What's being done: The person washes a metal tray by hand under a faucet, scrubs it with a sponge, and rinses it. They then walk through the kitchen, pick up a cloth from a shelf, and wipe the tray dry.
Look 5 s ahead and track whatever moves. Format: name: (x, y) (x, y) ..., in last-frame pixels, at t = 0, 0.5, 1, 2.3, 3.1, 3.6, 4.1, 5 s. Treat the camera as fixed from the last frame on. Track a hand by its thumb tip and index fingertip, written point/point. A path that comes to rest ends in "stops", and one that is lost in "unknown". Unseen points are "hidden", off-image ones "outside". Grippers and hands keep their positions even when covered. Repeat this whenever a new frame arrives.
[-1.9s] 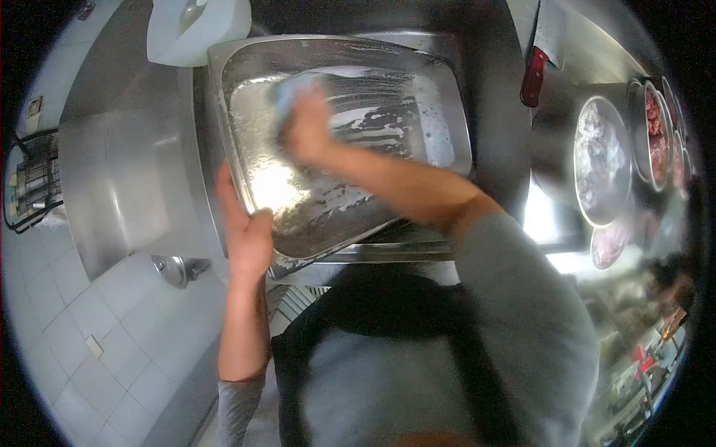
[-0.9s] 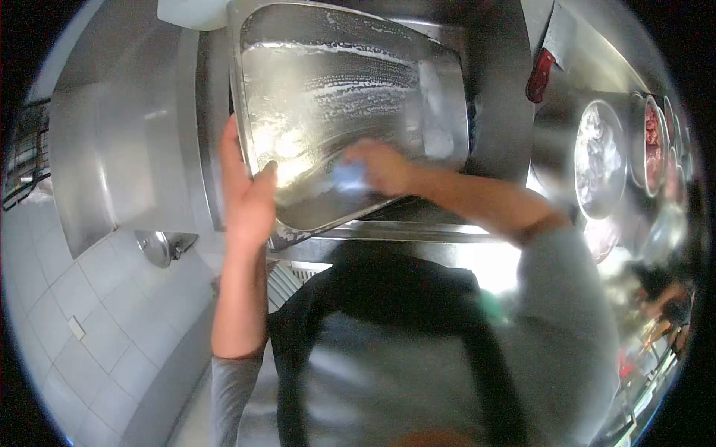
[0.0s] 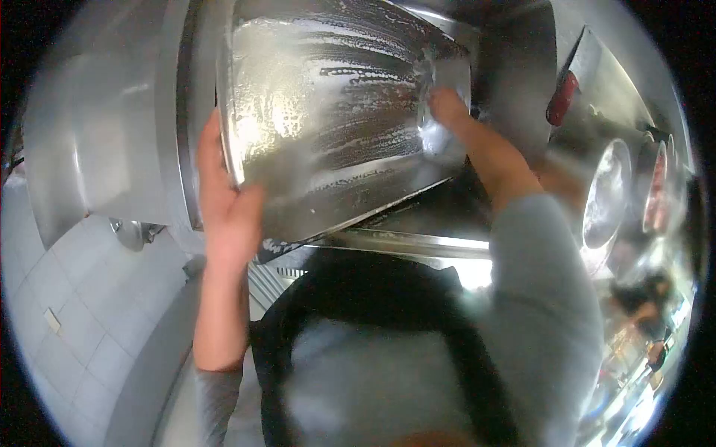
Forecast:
large rectangular steel tray: (336, 112) (331, 204) (318, 311) outside hidden hidden hidden hidden
blue sponge: (432, 98) (356, 169) (454, 208) hidden hidden hidden hidden hidden
left hand: (250, 183)/(220, 114) (237, 226)/(200, 156) (196, 298)/(140, 264) unknown
right hand: (434, 102)/(436, 98) (357, 211)/(344, 189) (457, 262)/(443, 246) unknown

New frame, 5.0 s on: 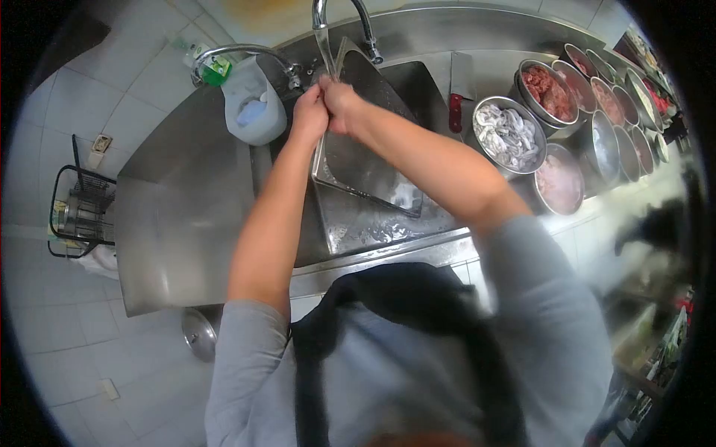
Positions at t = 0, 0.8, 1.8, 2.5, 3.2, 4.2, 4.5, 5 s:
large rectangular steel tray: (367, 151) (364, 153) (350, 191) (243, 244) (246, 227) (339, 165) (357, 156) (357, 161)
left hand: (325, 88)/(333, 84) (327, 90)/(334, 80) (317, 159)/(301, 154) (210, 222)/(196, 215) (221, 187)/(208, 186) (303, 149)/(296, 144) (316, 139)/(310, 134) (316, 145)/(309, 140)
right hand: (318, 78)/(305, 86) (342, 94)/(335, 100) (333, 95)/(321, 95) (330, 152)/(327, 155) (330, 162)/(327, 165) (343, 204)/(341, 206) (314, 186)/(311, 185) (321, 193)/(320, 191)

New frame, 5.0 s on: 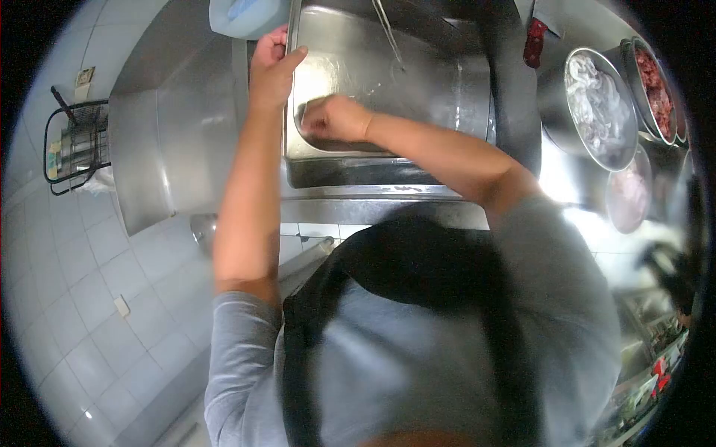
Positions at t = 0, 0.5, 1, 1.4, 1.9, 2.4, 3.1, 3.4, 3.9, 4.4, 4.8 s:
large rectangular steel tray: (386, 87) (385, 80) (392, 103) (374, 88) (361, 108) (367, 107) (363, 40) (350, 44) (381, 39) (406, 33) (410, 34)
left hand: (307, 50)/(293, 41) (307, 43)/(292, 35) (325, 65)/(314, 54) (295, 54)/(283, 47) (291, 74)/(281, 65) (298, 67)/(285, 50) (305, 41)/(297, 30) (279, 47)/(272, 35) (317, 38)/(309, 27) (346, 29)/(340, 17) (349, 31)/(341, 16)
right hand: (315, 131)/(315, 127) (322, 107)/(319, 104) (356, 150)/(350, 147) (385, 149)/(384, 147) (412, 159)/(408, 160) (405, 148)/(405, 150) (439, 46)/(441, 50) (323, 23)/(322, 14) (429, 29)/(428, 28) (440, 29)/(439, 27) (454, 43)/(453, 42)

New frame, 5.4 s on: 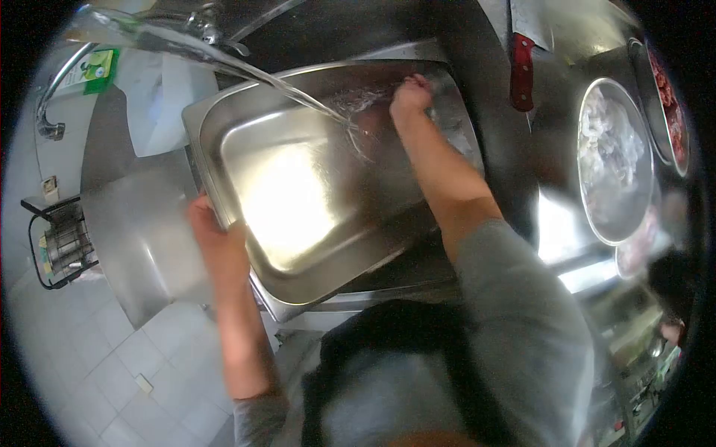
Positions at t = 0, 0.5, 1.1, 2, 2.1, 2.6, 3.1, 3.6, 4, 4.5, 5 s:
large rectangular steel tray: (330, 173) (318, 177) (304, 190) (305, 210) (291, 191) (254, 261) (265, 283) (246, 263) (212, 395) outside outside
left hand: (236, 216)/(218, 199) (221, 217)/(201, 196) (206, 227)/(183, 201) (227, 247)/(208, 226) (221, 230)/(204, 209) (194, 267)/(179, 253) (187, 283)/(182, 273) (192, 266)/(181, 256) (158, 373)/(157, 366) outside outside
right hand: (406, 76)/(416, 76) (301, 82)/(307, 73) (300, 92)/(311, 76) (360, 125)/(354, 115) (395, 103)/(394, 98) (359, 218)/(356, 231) (208, 209)/(195, 202) (379, 182)/(388, 176) (223, 306)/(212, 313) (111, 420)/(105, 394) (295, 414)/(300, 367)

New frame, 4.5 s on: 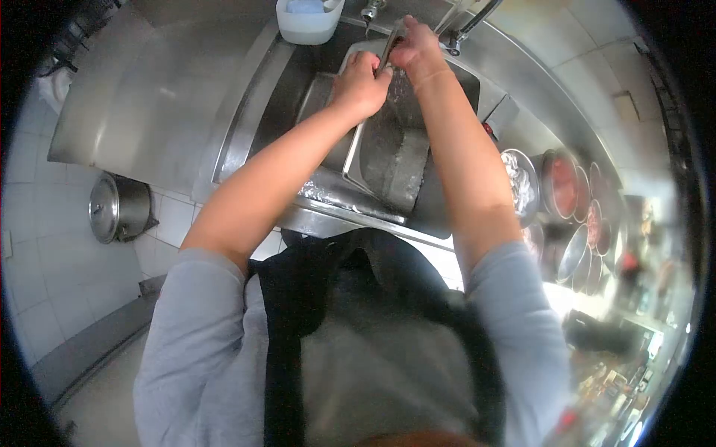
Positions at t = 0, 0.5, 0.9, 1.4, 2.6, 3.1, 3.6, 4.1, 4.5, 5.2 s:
large rectangular steel tray: (386, 140) (413, 153) (328, 93) (255, 117) (254, 131) (244, 135) (233, 136) (236, 143) (237, 150) (230, 144)
left hand: (389, 76)/(375, 67) (419, 88)/(413, 77) unknown
right hand: (408, 20)/(395, 19) (445, 97)/(433, 101) (349, 125)/(355, 127) (431, 102)/(430, 94) (422, 57)/(426, 44) (395, 96)/(401, 76) (332, 151)/(335, 151) (337, 168)/(342, 165) (336, 136)/(335, 132) (290, 193)/(291, 190)

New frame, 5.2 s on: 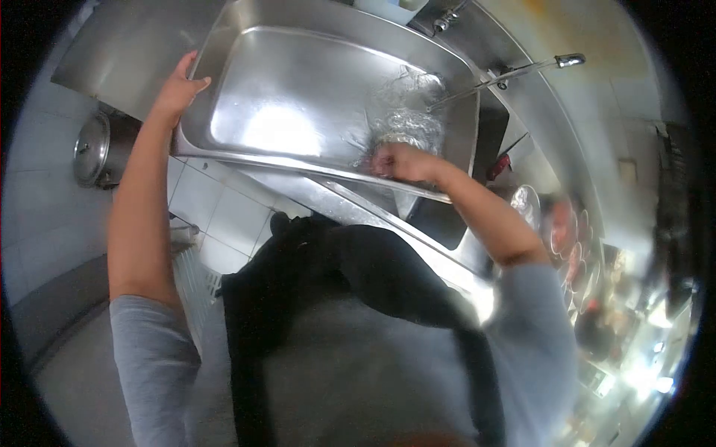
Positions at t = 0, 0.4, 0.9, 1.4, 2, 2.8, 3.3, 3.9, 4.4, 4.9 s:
large rectangular steel tray: (330, 98) (328, 78) (324, 91) (326, 90) (340, 89) (388, 81) (390, 131) (563, 297) (549, 250) (600, 230)
chrome faucet handle: (499, 83) (499, 83) (499, 83) (499, 83) (499, 83) (526, 77) (556, 112) (556, 112) hidden hidden
left hand: (209, 77)/(198, 53) (210, 69)/(203, 47) (208, 75)/(198, 51) (208, 73)/(200, 53) (207, 70)/(201, 44) (242, 44)/(233, 22) (195, 57)/(193, 49) (374, 134)/(377, 148) (397, 151)/(398, 155) (443, 145)/(460, 154)
right hand: (379, 172)/(376, 169) (271, 59)/(269, 41) (403, 76)/(400, 59) (368, 162)/(361, 160) (408, 51)/(405, 47) (530, 69)/(537, 76) (503, 162)/(498, 165) (647, 350)/(646, 339) (645, 343)/(659, 318) unknown

